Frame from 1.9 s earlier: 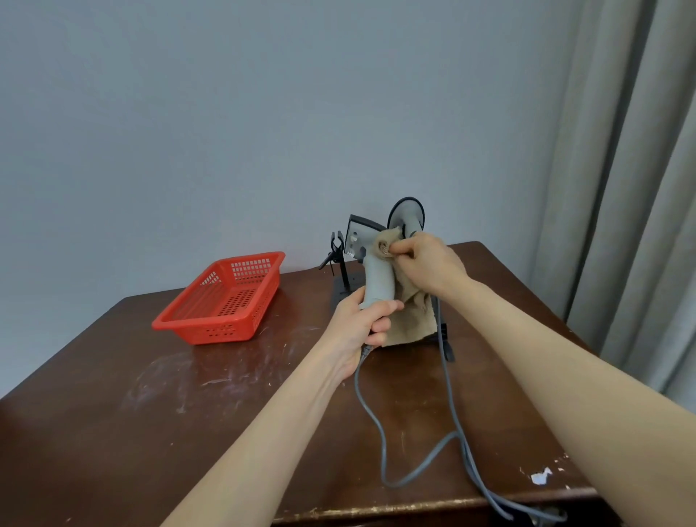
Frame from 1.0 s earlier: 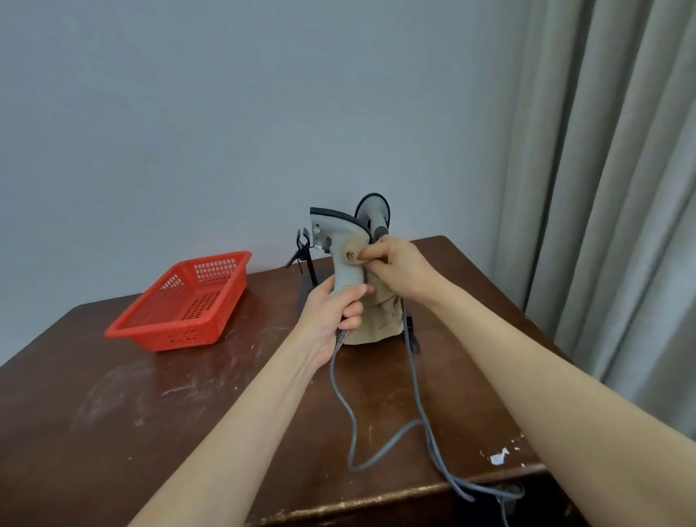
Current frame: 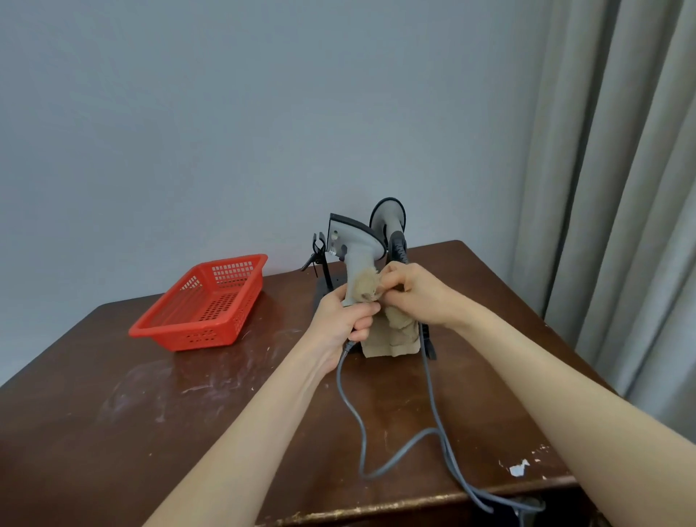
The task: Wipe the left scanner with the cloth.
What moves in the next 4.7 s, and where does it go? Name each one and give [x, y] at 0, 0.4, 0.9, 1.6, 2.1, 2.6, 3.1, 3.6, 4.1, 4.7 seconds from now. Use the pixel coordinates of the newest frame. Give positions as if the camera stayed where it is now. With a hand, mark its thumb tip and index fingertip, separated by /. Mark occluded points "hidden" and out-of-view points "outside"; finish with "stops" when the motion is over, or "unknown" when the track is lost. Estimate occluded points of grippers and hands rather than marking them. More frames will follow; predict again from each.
beige cloth: [390, 321] [401, 293] [400, 318] [393, 327] [389, 332] [389, 323] [401, 301] [389, 324] [390, 320] [379, 302]
left hand: [376, 310]/[375, 298] [366, 305]/[362, 296] [384, 309]/[380, 297] [376, 313]/[370, 301] [370, 314]/[365, 303] [379, 316]/[374, 299] [374, 309]/[371, 293] [364, 314]/[360, 298] [375, 321]/[372, 304] [365, 296]/[378, 294]
right hand: [379, 295]/[360, 296] [391, 236]/[381, 227] [379, 258]/[363, 258] [367, 276]/[351, 280] [363, 291]/[349, 299] [375, 281]/[360, 283] [393, 242]/[389, 233] [367, 295]/[353, 304] [376, 273]/[359, 281] [372, 259]/[362, 261]

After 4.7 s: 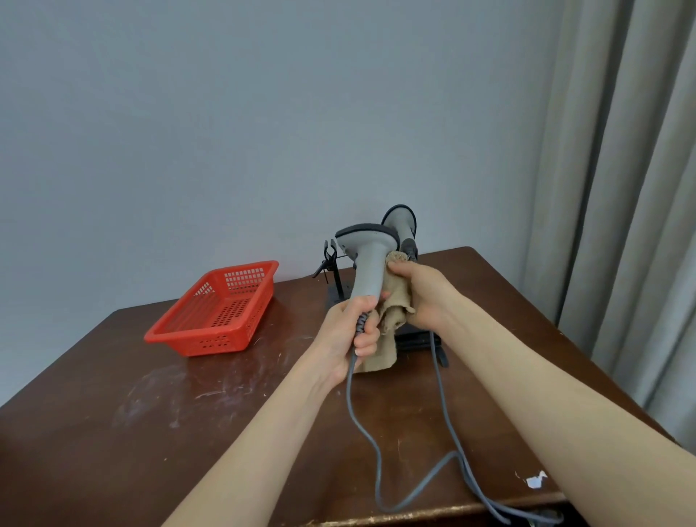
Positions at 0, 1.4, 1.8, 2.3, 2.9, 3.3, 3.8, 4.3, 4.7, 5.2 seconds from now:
gray corded barcode scanner: [370, 264] [361, 254] [352, 256] [354, 260] [347, 284] [347, 291] [355, 293] stops
beige cloth: [391, 310] [393, 336] [383, 324] [387, 286] [390, 300] [398, 306] [410, 319] [417, 332] [409, 329] [418, 327]
left hand: [378, 304]/[391, 302] [351, 271]/[373, 296] [345, 270]/[361, 303] [353, 289]/[358, 315] [350, 267]/[361, 280] [332, 273]/[363, 303] [341, 277]/[372, 307] [340, 280]/[367, 311] stops
right hand: [384, 267]/[374, 268] [358, 274]/[345, 268] [353, 284]/[357, 284] [393, 247]/[382, 252] [377, 257]/[370, 243] [396, 253]/[384, 240] [387, 256]/[372, 249] [390, 259]/[371, 254] [387, 254]/[365, 243] [391, 258]/[370, 259]

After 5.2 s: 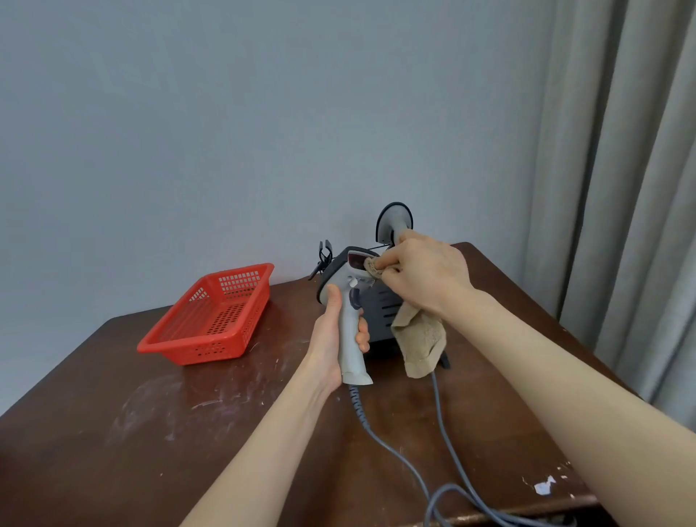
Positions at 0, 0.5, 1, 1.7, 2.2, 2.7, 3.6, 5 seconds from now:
left hand: [340, 282]/[366, 314] [338, 282]/[364, 312] [323, 282]/[354, 312] [329, 285]/[360, 317] [336, 284]/[363, 314] [337, 285]/[362, 313] [332, 285]/[360, 318] [332, 288]/[364, 317]
right hand: [388, 259]/[366, 260] [386, 260]/[365, 261] [399, 271]/[386, 259] [375, 259]/[362, 249] [389, 261]/[369, 260] [386, 267]/[368, 265] [373, 257]/[377, 269] [385, 260]/[371, 252]

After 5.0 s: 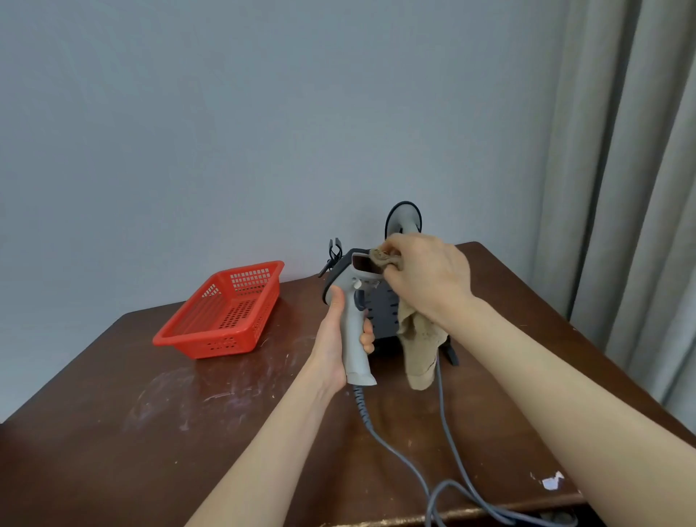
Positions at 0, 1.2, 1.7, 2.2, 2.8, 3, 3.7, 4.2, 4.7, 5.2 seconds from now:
beige cloth: [420, 332] [421, 339] [417, 338] [431, 333] [408, 326] [422, 330] [423, 331] [436, 333] [439, 331] [416, 335]
right hand: [395, 257]/[381, 249] [384, 258]/[389, 252] [382, 258]/[390, 252] [391, 256]/[394, 257] [372, 260]/[369, 261] [379, 269]/[372, 269] [389, 262]/[384, 259] [392, 265]/[389, 267] [402, 265]/[391, 266] [374, 272]/[373, 273]

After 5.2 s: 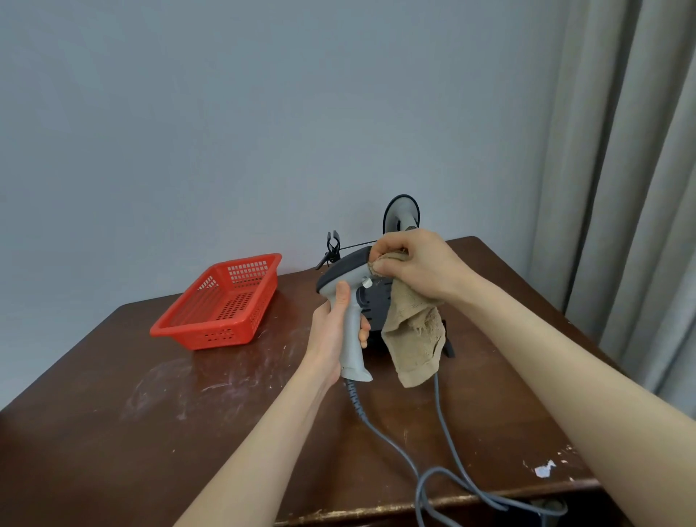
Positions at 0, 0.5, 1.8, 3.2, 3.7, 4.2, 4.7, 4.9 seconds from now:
gray corded barcode scanner: [352, 298] [344, 296] [352, 296] [348, 291] [351, 292] [352, 287] [345, 271] [341, 260]
beige cloth: [412, 326] [425, 322] [405, 325] [425, 320] [409, 323] [430, 315] [436, 311] [459, 295]
left hand: [348, 280]/[364, 315] [334, 282]/[362, 307] [346, 280]/[369, 311] [338, 276]/[367, 302] [342, 273]/[372, 306] [346, 269]/[371, 295] [340, 252]/[362, 287] [345, 247]/[357, 265]
right hand: [371, 264]/[370, 265] [389, 254]/[381, 250] [392, 248]/[388, 250] [388, 239]/[378, 241] [367, 252]/[356, 254] [395, 239]/[382, 240] [422, 233]/[406, 236] [459, 213]/[444, 224]

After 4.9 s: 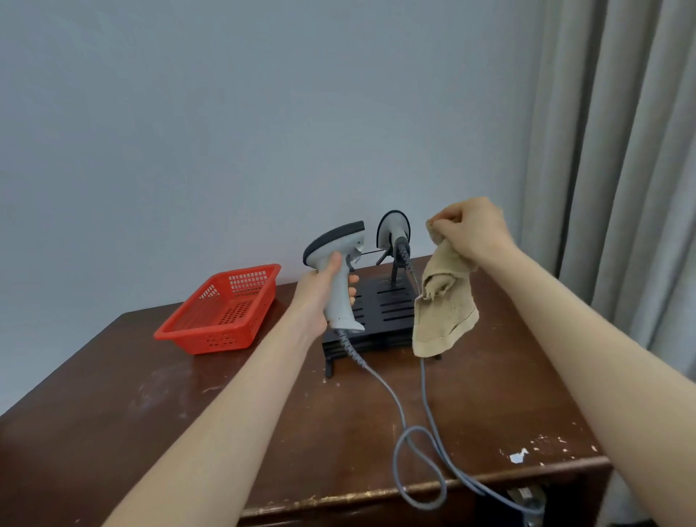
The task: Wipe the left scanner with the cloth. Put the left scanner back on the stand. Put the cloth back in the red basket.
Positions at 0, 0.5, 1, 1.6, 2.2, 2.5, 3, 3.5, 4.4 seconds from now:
gray corded barcode scanner: [337, 267] [327, 235] [318, 215] [322, 222] [319, 231] [321, 234] [324, 243] [324, 243] [333, 246]
beige cloth: [443, 298] [481, 329] [481, 329] [481, 329] [481, 329] [481, 329] [481, 329] [484, 339] [489, 358]
left hand: [341, 255]/[351, 272] [329, 245]/[331, 235] [331, 221]/[325, 215] [347, 280]/[311, 261] [338, 276]/[333, 279] [329, 279]/[333, 277] [330, 278]/[330, 273] [323, 280]/[319, 278] [482, 333]/[465, 319]
right hand: [442, 225]/[430, 235] [434, 259]/[435, 270] [319, 255]/[326, 258] [329, 239]/[330, 249] [328, 249]/[332, 260] [325, 251]/[326, 233] [328, 260]/[329, 241] [323, 260]/[337, 245] [470, 325]/[486, 326]

